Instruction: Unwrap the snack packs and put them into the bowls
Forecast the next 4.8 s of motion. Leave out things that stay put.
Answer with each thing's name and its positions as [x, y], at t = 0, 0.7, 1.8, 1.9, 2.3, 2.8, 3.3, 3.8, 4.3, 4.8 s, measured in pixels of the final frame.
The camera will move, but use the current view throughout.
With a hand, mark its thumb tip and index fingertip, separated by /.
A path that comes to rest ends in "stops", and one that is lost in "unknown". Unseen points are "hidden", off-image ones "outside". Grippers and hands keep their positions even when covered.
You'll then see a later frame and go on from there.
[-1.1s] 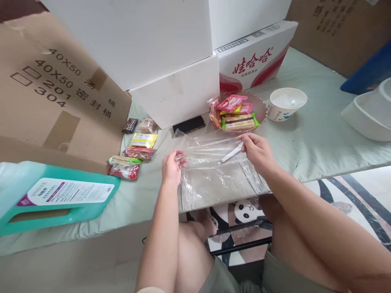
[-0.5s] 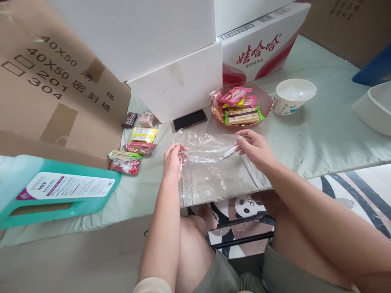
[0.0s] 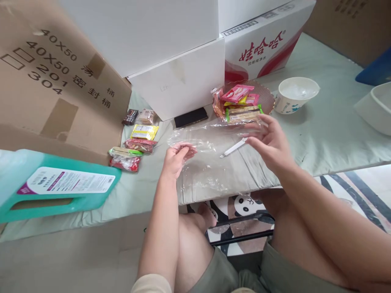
clear plastic wrap sheet: [211, 155] [216, 148] [217, 155] [217, 155] [214, 156] [211, 168] [220, 132] [224, 137] [241, 142] [237, 143]
left hand: [193, 148]/[191, 147] [187, 144]/[184, 142] [182, 145]/[180, 141] [180, 141]/[182, 140] [189, 147]/[183, 141] [193, 148]/[190, 143] [212, 149]/[209, 148] [210, 157]/[202, 143] [229, 159]/[223, 149] [226, 147]/[220, 145]
right hand: [244, 137]/[247, 126] [245, 132]/[245, 131] [252, 135]/[257, 132] [255, 131]/[256, 128] [256, 139]/[257, 127] [218, 168]/[218, 163] [228, 146]/[231, 147] [232, 156]/[233, 132] [252, 141]/[253, 142] [239, 145]/[239, 144]

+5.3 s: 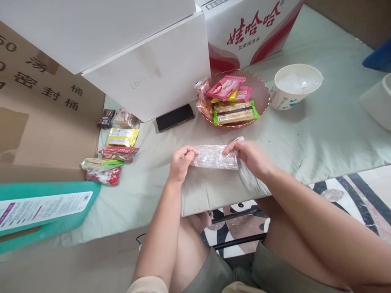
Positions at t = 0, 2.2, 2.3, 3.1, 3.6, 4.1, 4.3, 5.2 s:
clear plastic wrap sheet: [213, 157] [327, 70] [327, 70] hidden hidden hidden hidden hidden
bundle of red and green snack bars: [119, 153] [119, 153] [119, 153] [119, 153] [117, 157] [170, 145] [168, 151] [202, 166]
clear plastic wrap sheet: hidden hidden hidden hidden hidden [166, 137] [164, 144] [201, 160]
left hand: [195, 152]/[196, 154] [331, 42]/[353, 33] [304, 54]/[320, 69] [132, 168]/[129, 171] [119, 176]/[115, 180] [152, 154]/[159, 155] [173, 159]/[178, 152] [208, 173]/[202, 142]
right hand: [229, 145]/[228, 154] [251, 141]/[248, 146] [248, 144]/[245, 148] [144, 162]/[140, 156] [129, 165]/[122, 155] [188, 158]/[186, 168] [186, 165]/[181, 172] [210, 148]/[210, 149]

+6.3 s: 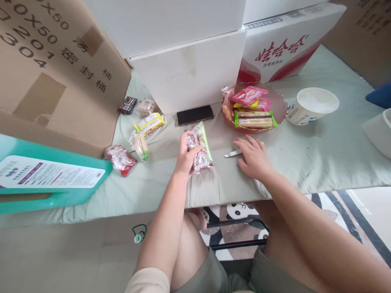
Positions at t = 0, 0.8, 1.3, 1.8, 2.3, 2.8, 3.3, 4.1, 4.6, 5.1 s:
bundle of red and green snack bars: [199, 149] [211, 146] [222, 149] [221, 150] [230, 155] [209, 145] [209, 143] [210, 144] [180, 138] [207, 140]
clear plastic wrap sheet: [199, 149] [211, 143] [222, 147] [221, 148] [229, 153] [209, 145] [210, 143] [209, 143] [180, 138] [207, 141]
white utility knife: [235, 153] [225, 157] [242, 146] [256, 145] [254, 143] [241, 145] [240, 142] [224, 150] [222, 157] [262, 157]
left hand: [202, 147]/[192, 135] [214, 153]/[204, 133] [222, 159]/[220, 140] [229, 161]/[219, 141] [234, 169]/[228, 144] [214, 147]/[203, 134] [212, 147]/[203, 134] [215, 150]/[208, 136] [181, 138]/[162, 133] [204, 143]/[195, 132]
right hand: [242, 156]/[232, 146] [221, 159]/[223, 163] [228, 151]/[229, 154] [240, 145]/[237, 141] [237, 147]/[245, 130] [231, 151]/[232, 153] [237, 136]/[232, 141] [221, 151]/[225, 163] [224, 161]/[229, 170] [227, 160]/[228, 144]

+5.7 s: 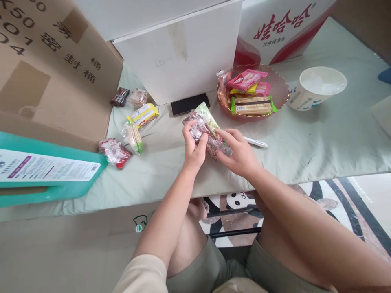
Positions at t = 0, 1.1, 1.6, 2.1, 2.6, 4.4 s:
bundle of red and green snack bars: [206, 131] [204, 130] [203, 141] [209, 144] [210, 146] hidden
clear plastic wrap sheet: [206, 131] [202, 128] [203, 138] [204, 143] [203, 144] [187, 133]
left hand: [204, 134]/[195, 122] [205, 133]/[187, 119] [179, 137]/[177, 138] [184, 140]/[176, 132] [192, 155]/[189, 156] [153, 134]/[161, 141]
right hand: [218, 151]/[212, 132] [219, 149]/[212, 140] [241, 137]/[233, 139] [230, 143]/[226, 141] [223, 151]/[214, 149] unknown

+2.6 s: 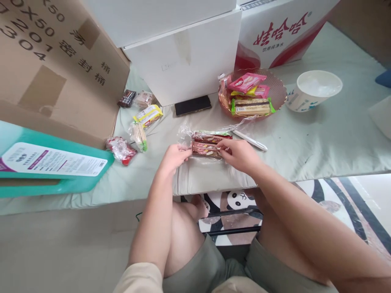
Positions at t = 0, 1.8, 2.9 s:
bundle of red and green snack bars: [210, 145] hidden [244, 95]
clear plastic wrap sheet: [203, 142] [188, 131] [205, 150]
left hand: [193, 153]/[190, 154] [157, 131]/[164, 138] [175, 137]/[174, 142]

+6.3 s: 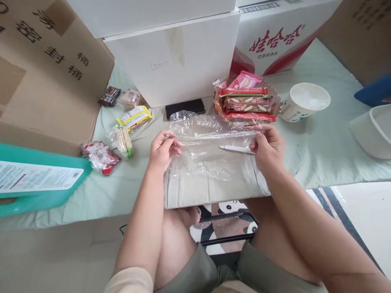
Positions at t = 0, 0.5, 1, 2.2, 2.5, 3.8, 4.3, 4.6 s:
clear plastic wrap sheet: [209, 146] [216, 153] [213, 147] [269, 248] [256, 226] [228, 185] [227, 181] [232, 185]
left hand: [177, 137]/[172, 136] [179, 146]/[181, 141] [178, 137]/[178, 144] [179, 223]/[180, 233] [203, 215]/[199, 195] [186, 149]/[189, 141] [218, 227]/[229, 199] [216, 215]/[232, 196]
right hand: [255, 131]/[252, 129] [246, 140]/[247, 137] [244, 136]/[237, 150] [353, 265]/[320, 256] [309, 216]/[304, 194] [260, 232]/[260, 209] [266, 196]/[252, 190] [264, 210]/[258, 212]

